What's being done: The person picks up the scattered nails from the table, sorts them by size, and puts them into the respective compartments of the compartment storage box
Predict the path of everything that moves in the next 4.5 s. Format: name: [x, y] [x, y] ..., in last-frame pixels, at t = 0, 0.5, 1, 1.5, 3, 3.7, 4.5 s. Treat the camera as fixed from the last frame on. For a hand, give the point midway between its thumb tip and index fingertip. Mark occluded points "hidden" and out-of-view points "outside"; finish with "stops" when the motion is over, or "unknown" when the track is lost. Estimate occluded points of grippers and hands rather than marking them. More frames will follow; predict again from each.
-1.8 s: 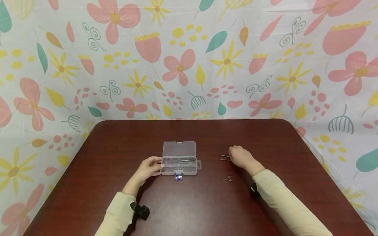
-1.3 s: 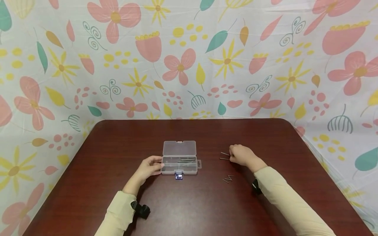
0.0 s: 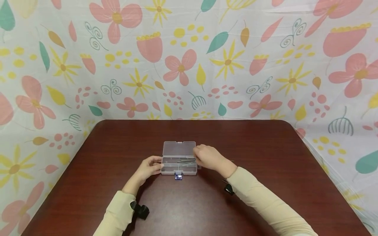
long metal nail: [226, 160] [226, 160] [226, 160] hidden [226, 160] [228, 159] [215, 157]
right hand: [205, 157] [198, 161] [199, 162] [210, 160] [237, 161] [240, 161] [229, 159]

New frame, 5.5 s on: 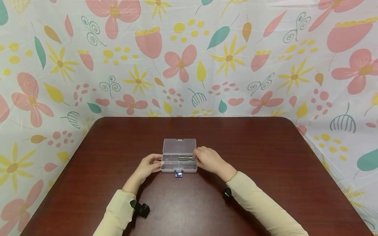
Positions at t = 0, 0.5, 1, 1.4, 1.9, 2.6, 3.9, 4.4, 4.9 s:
short metal nail: hidden hidden hidden hidden hidden [225, 178] hidden hidden [201, 167]
left hand: [169, 160] [169, 160] [169, 160] [169, 160] [169, 160] [172, 159] [177, 161] stops
right hand: [204, 159] [200, 159] [205, 158] [218, 161] [231, 172] [234, 179] [225, 173] [216, 166] [211, 166]

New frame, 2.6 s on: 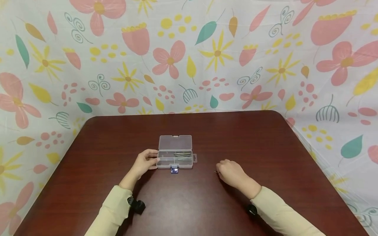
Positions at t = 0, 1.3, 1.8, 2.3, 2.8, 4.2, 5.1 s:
short metal nail: [217, 172] hidden hidden [193, 162] hidden hidden hidden
right hand: [226, 172] [216, 167] [207, 160] [203, 161] [204, 161] [229, 171] [221, 166]

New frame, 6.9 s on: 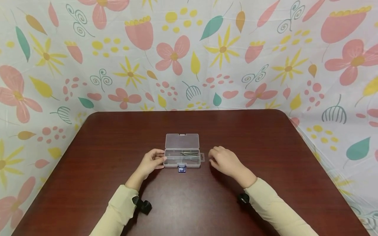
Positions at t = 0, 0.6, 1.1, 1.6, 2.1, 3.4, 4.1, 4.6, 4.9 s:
right hand: [217, 159] [230, 166] [231, 169] [232, 170] [232, 170] [213, 159] [205, 159] [220, 160] [228, 162]

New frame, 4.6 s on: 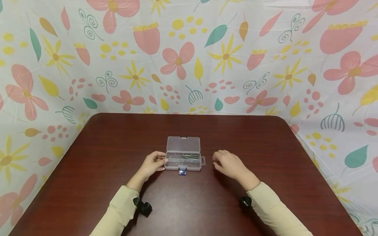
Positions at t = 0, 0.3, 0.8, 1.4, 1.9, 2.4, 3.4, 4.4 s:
right hand: [221, 163] [228, 165] [236, 166] [239, 171] [241, 172] [242, 173] [230, 168] [208, 161]

